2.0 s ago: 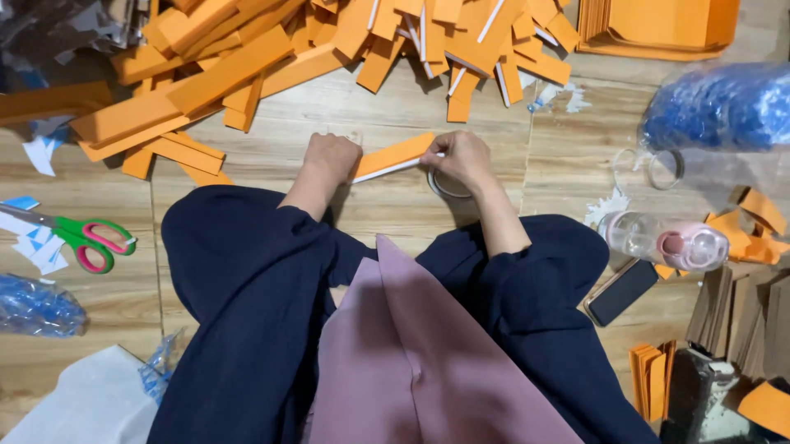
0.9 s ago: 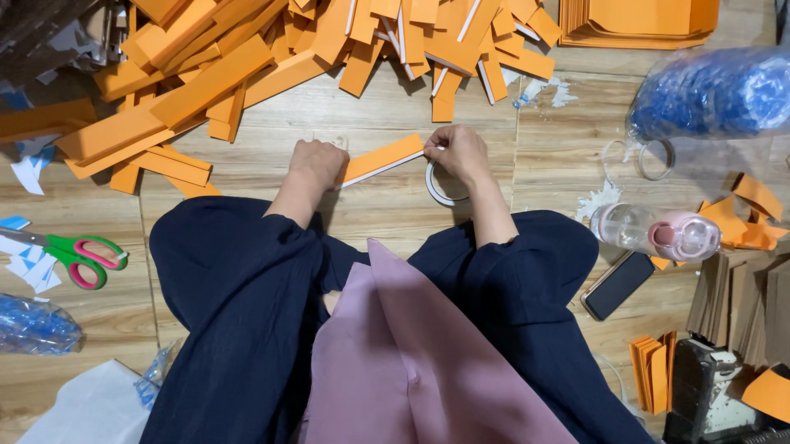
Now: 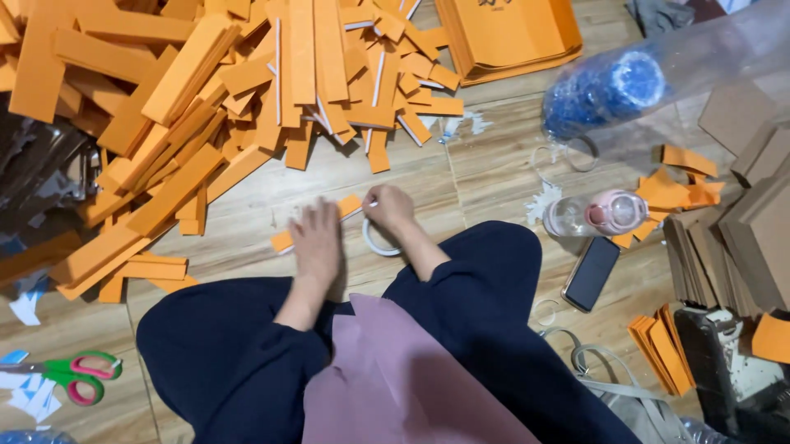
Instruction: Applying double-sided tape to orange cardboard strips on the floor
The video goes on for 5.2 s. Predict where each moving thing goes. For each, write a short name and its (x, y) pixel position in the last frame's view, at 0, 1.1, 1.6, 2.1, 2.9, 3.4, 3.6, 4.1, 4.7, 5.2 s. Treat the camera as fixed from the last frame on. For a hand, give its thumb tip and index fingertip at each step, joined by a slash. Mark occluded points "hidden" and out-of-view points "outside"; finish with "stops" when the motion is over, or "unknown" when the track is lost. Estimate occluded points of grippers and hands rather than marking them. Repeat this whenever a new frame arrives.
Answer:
left hand: (331, 230)/(333, 207) (363, 255)/(344, 218) (371, 258)/(345, 220) stops
right hand: (363, 205)/(366, 204) (353, 214)/(355, 213) stops

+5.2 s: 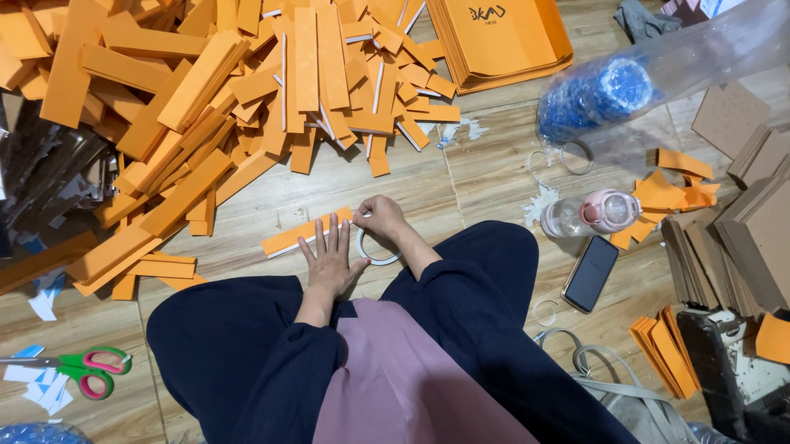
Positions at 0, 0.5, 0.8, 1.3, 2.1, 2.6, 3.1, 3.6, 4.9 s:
white double-sided tape roll: (378, 244) (375, 245) (381, 249) (407, 214) (398, 222) stops
right hand: (351, 218)/(356, 217) (350, 224)/(354, 207) (357, 224)/(362, 182) (402, 209)/(401, 193) (397, 218)/(398, 187) (385, 208)/(399, 171) (394, 203)/(418, 154) (385, 225)/(400, 171) (386, 228)/(397, 176)

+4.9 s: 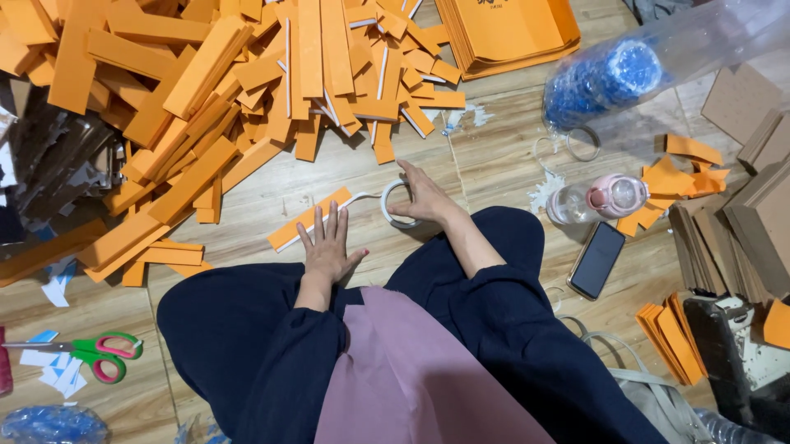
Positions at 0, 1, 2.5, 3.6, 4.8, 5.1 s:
white double-sided tape roll: (402, 203) (401, 202) (403, 203) (396, 201) (414, 191) (413, 190)
right hand: (388, 214)/(399, 162) (387, 214)/(397, 162) (386, 215)/(397, 162) (372, 188)/(366, 178) (372, 188)/(377, 187) (375, 188)/(379, 186)

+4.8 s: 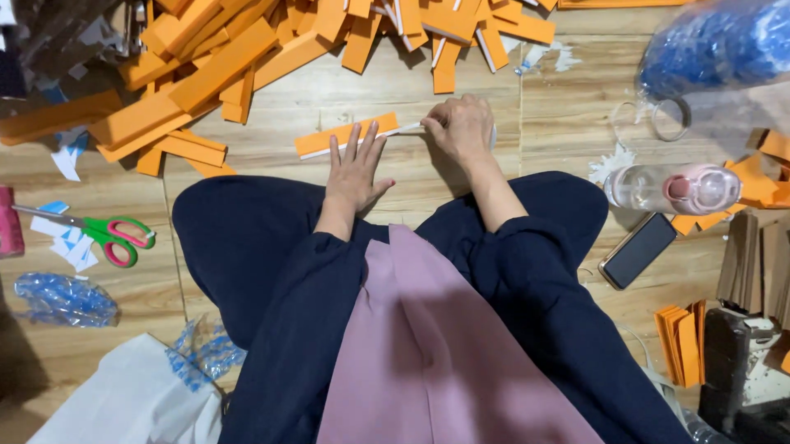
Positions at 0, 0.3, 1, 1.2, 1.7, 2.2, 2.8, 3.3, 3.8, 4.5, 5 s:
white double-sided tape roll: (474, 136) (472, 134) (471, 144) (458, 156) (452, 160) (451, 160) (431, 185) (388, 185) (436, 407) (382, 267) (403, 250)
left hand: (395, 182)/(384, 137) (395, 181)/(384, 137) (400, 178)/(395, 133) (402, 181)/(396, 135) (405, 179)/(395, 133) (405, 182)/(395, 135) (434, 206)/(400, 148) (394, 199)/(405, 204) (445, 382)/(422, 404) (382, 280)/(372, 286) (377, 278)/(392, 281)
right hand: (425, 122)/(432, 121) (427, 122)/(433, 121) (423, 126)/(425, 122) (415, 137)/(421, 128) (401, 131)/(402, 127) (401, 135)/(402, 130) (422, 134)/(432, 109) (426, 199)/(441, 157) outside/(418, 424) (412, 295)/(368, 236) (416, 250)/(410, 232)

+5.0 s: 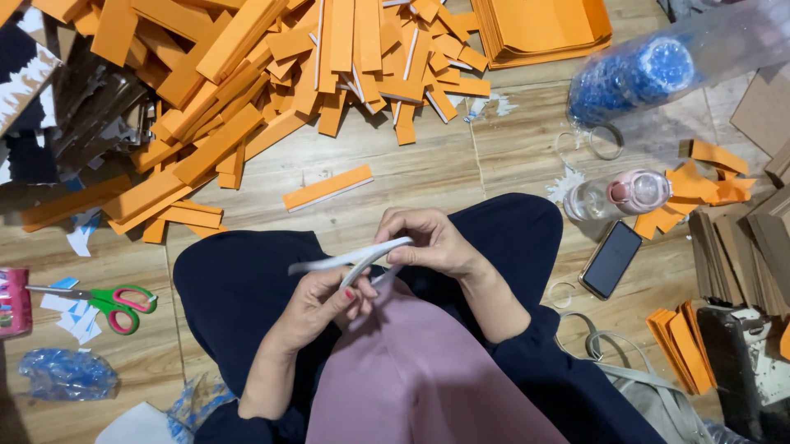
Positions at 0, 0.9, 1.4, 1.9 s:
left hand: (355, 288)/(370, 294) (360, 271)/(373, 291) (358, 269)/(365, 293) (365, 275)/(355, 301)
right hand: (384, 258)/(377, 245) (368, 281)/(360, 261) (377, 266)/(364, 245) (364, 285)/(353, 260)

